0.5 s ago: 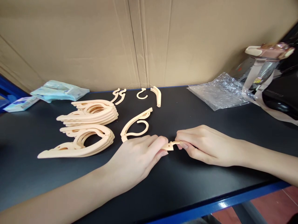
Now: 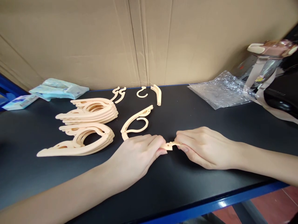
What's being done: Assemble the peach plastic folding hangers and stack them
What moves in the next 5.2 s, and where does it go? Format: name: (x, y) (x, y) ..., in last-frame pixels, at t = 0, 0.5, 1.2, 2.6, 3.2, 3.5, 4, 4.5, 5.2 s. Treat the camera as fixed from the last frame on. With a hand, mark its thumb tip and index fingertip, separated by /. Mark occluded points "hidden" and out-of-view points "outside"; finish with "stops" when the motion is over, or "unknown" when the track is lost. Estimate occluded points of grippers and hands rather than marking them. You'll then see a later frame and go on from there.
peach folding hanger: (129, 129) (130, 129) (131, 130) (148, 132) (150, 136) (150, 136) (151, 136) (152, 141) (155, 140)
peach hanger clip piece: (176, 144) (177, 146) (178, 150) (172, 147) (173, 150) (174, 153) (175, 154) (175, 153) (170, 138)
left hand: (164, 147)/(159, 153) (165, 148)/(160, 155) (165, 148)/(160, 156) (164, 163)/(178, 161) (168, 172)/(181, 163) (172, 172)/(179, 167) (161, 166)/(167, 171) (152, 131)/(146, 115) (153, 134)/(154, 120)
right hand: (180, 147)/(181, 153) (180, 149)/(182, 155) (181, 156)/(185, 155) (182, 162)/(173, 143) (183, 162)/(169, 147) (184, 171)/(166, 150) (187, 182)/(163, 147) (188, 187)/(162, 143) (183, 149)/(169, 124)

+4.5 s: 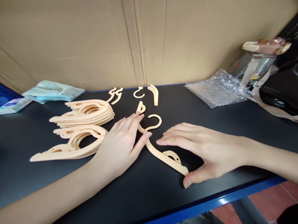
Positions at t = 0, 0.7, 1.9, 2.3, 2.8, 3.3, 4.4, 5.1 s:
peach folding hanger: (149, 142) (151, 141) (172, 153) (175, 138) (176, 139) (170, 145) (167, 144) (171, 145)
peach hanger clip piece: (171, 154) (167, 139) (171, 132) (163, 130) (166, 131) (157, 138) hidden hidden
left hand: (149, 132)/(143, 116) (149, 135)/(151, 121) (142, 144)/(161, 144) (158, 167)/(170, 168) (153, 149)/(168, 139) (162, 162)/(163, 131) (157, 153)/(165, 130) (162, 156)/(172, 129)
right hand: (185, 188)/(159, 144) (179, 149)/(165, 124) (177, 131)/(170, 120) (177, 159)/(160, 127) (180, 161)/(166, 125) (178, 158)/(161, 126) (176, 131)/(166, 116) (169, 144)/(158, 127)

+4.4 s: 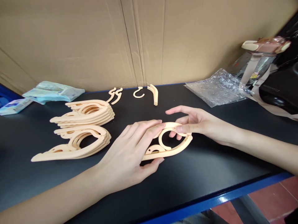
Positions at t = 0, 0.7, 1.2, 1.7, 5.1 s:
peach folding hanger: (167, 143) (171, 144) (171, 147) (170, 146) (72, 143)
left hand: (156, 152)/(165, 129) (161, 155)/(171, 129) (164, 159)/(173, 130) (163, 154)/(171, 129) unknown
right hand: (175, 130)/(165, 115) (169, 144)/(158, 127) (168, 142)/(157, 126) (168, 141)/(158, 127) (173, 136)/(165, 134)

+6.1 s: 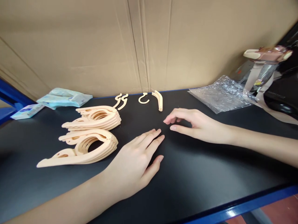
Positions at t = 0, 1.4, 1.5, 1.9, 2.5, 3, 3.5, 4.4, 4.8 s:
peach hanger clip piece: (118, 101) (139, 118) (143, 124) (156, 141) (159, 154) (164, 158) (167, 159) (171, 170) (168, 191)
peach hanger clip piece: (124, 101) (146, 115) (151, 120) (163, 136) (163, 146) (167, 149) (171, 149) (180, 157) (182, 172)
peach hanger hook: (143, 99) (143, 99) (143, 99) (143, 99) (142, 99) (145, 116) (153, 130) (164, 140) (164, 140)
peach curved hanger arm: (158, 100) (158, 100) (158, 100) (158, 100) (158, 100) (158, 100) (159, 100) (166, 117) (166, 118)
peach curved hanger arm: (161, 99) (161, 99) (161, 99) (161, 99) (161, 99) (161, 99) (162, 98) (166, 114) (166, 114)
left hand: (160, 155)/(164, 137) (160, 156)/(165, 145) (159, 154)/(165, 145) (154, 145)/(159, 130) (152, 148)/(159, 136) (146, 146)/(161, 136) (150, 149)/(163, 139) (158, 160)/(172, 156) (157, 159)/(172, 155)
right hand: (171, 127)/(165, 125) (167, 124)/(146, 127) (173, 130)/(150, 132) (189, 153)/(160, 151) (156, 108)/(144, 106) (157, 116)/(144, 118) (160, 111)/(157, 108) (174, 118)/(171, 113) (175, 118)/(171, 114)

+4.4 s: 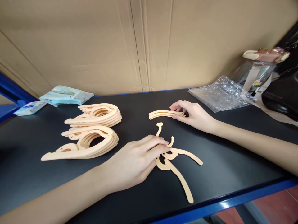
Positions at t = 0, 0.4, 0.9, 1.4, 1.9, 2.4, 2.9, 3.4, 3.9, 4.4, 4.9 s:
peach hanger clip piece: (169, 166) (168, 186) stops
peach hanger clip piece: (177, 152) (179, 166) stops
peach hanger hook: (163, 137) (164, 136) (163, 138) (162, 139) (160, 143) (166, 149) (170, 115) (169, 110) (170, 109) (174, 111) (174, 113)
peach curved hanger arm: (165, 115) (165, 116) (164, 121) (163, 122) (163, 123) (159, 122) (163, 126) (171, 139) (165, 161) (162, 160) (155, 144)
peach curved hanger arm: (165, 112) (165, 112) (164, 117) (163, 118) stops
left hand: (157, 155)/(170, 152) (156, 154)/(171, 151) (149, 143)/(163, 140) (149, 143)/(159, 144) (149, 145)/(157, 148) (149, 141)/(159, 133) (148, 137)/(150, 130) (150, 138)/(154, 136) (151, 135)/(157, 133) (166, 145)/(163, 138) (157, 141)/(162, 132)
right hand: (173, 116)/(170, 111) (174, 116)/(170, 112) (174, 121)/(170, 118) (173, 123)/(169, 120) (173, 126)/(167, 121) (170, 140)/(167, 137) (178, 113)/(177, 116) (180, 106)/(176, 110) (177, 114)/(168, 114) (176, 128)/(172, 116) (175, 124)/(173, 119)

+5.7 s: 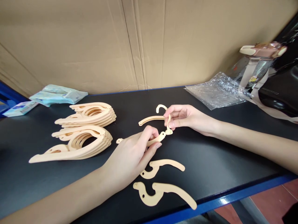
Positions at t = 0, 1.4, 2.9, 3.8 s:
peach hanger hook: (165, 116) (165, 118) (163, 116) (142, 113)
peach curved hanger arm: (148, 142) (148, 141) (146, 142) (134, 154)
peach curved hanger arm: (156, 118) (156, 118) (156, 118) (164, 113)
left hand: (157, 142)/(155, 142) (161, 143)/(160, 147) (157, 143)/(162, 136) (156, 138)/(154, 121)
right hand: (168, 125)/(165, 119) (168, 128)/(169, 123) (163, 130)/(169, 125) (171, 112)/(169, 114)

